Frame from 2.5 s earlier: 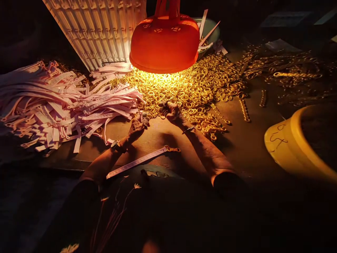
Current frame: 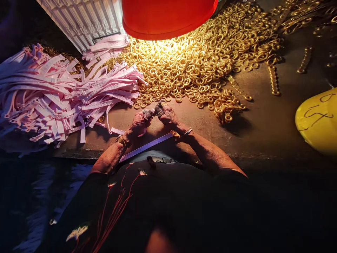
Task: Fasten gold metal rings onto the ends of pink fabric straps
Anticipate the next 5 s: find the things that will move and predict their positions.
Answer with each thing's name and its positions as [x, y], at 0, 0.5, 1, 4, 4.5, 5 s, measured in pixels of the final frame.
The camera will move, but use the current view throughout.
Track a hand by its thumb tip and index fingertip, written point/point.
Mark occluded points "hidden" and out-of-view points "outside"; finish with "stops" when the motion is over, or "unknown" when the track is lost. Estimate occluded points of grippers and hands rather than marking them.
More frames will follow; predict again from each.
pink fabric strap: [146, 119] [143, 130] [157, 138] [143, 141] stops
pink fabric strap: hidden hidden hidden [130, 113] [133, 109] [137, 106]
gold metal ring: [158, 108] [165, 109] [170, 130] [183, 135] [183, 135] hidden
left hand: [157, 111]/[152, 114] [159, 112]/[150, 119] [162, 134]/[157, 136] [136, 100]/[131, 102] unknown
right hand: [153, 107]/[157, 110] [153, 118]/[157, 119] [156, 137]/[160, 138] [160, 64]/[164, 70] unknown

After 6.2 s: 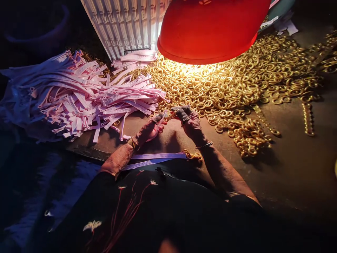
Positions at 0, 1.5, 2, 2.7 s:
pink fabric strap: [155, 132] [158, 145] [152, 151] [169, 163]
gold metal ring: [171, 115] [179, 126] [185, 138] [184, 158]
left hand: [166, 114]/[166, 117] [179, 129]/[170, 131] [180, 136]/[168, 140] [180, 168]/[169, 163]
right hand: [176, 110]/[177, 113] [172, 123]/[177, 129] [172, 141]/[176, 146] [168, 164]/[173, 166]

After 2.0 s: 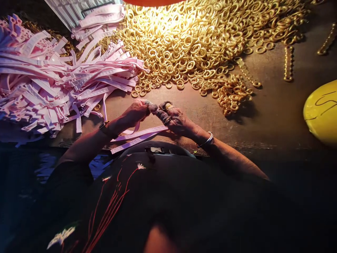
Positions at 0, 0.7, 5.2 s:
pink fabric strap: [137, 126] [156, 135] [147, 131]
gold metal ring: [168, 106] [170, 127] hidden
left hand: [163, 105]/[151, 112] [165, 136]/[156, 135] unknown
right hand: [155, 112]/[161, 117] [155, 136]/[162, 137] [152, 90]/[159, 96]

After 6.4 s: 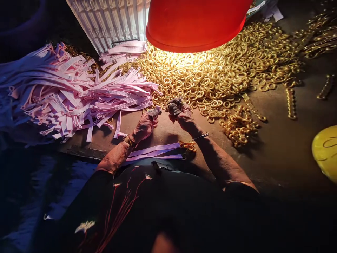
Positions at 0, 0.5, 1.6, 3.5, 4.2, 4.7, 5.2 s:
pink fabric strap: [154, 121] [151, 132] [162, 155] [149, 150] stops
gold metal ring: [168, 108] [170, 115] [179, 144] hidden hidden hidden hidden
gold metal ring: hidden hidden hidden hidden hidden [185, 67] [165, 113]
left hand: [161, 110]/[161, 110] [167, 116]/[159, 121] [172, 151]/[163, 151] [153, 119]/[151, 119] [160, 122]/[154, 122] [159, 117]/[159, 122] [171, 118]/[161, 123]
right hand: [168, 103]/[170, 106] [165, 117]/[166, 121] [161, 152]/[172, 153] [170, 115]/[168, 116] [171, 67]/[176, 69] [174, 70]/[175, 74] [162, 115]/[164, 115]

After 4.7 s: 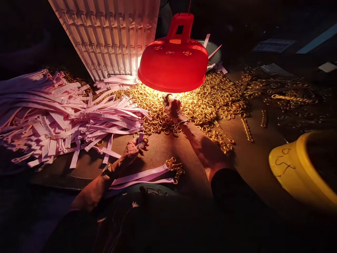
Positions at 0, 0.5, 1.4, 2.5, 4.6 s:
pink fabric strap: [140, 140] [144, 142] [148, 143] [137, 156] [155, 177]
gold metal ring: [169, 98] [155, 136] [158, 145] [150, 139] [165, 166]
left hand: [150, 141]/[149, 146] [160, 142]/[151, 147] [158, 149]/[152, 150] [149, 139]/[148, 141] [163, 170]/[154, 173]
right hand: [160, 100]/[161, 103] [152, 138]/[154, 138] [156, 145]/[157, 146] [153, 132]/[155, 136] [149, 179]/[162, 174]

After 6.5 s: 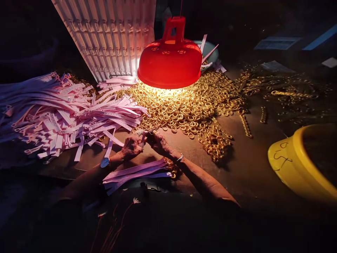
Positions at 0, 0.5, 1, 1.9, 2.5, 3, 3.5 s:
left hand: [142, 143]/[141, 142] [152, 144]/[143, 145] [151, 141]/[147, 141] [152, 141]/[148, 142] [154, 137]/[149, 139] [153, 140]/[146, 142] [146, 131]/[145, 134]
right hand: [147, 139]/[148, 140] [157, 104]/[159, 106] [158, 97]/[159, 96] unknown

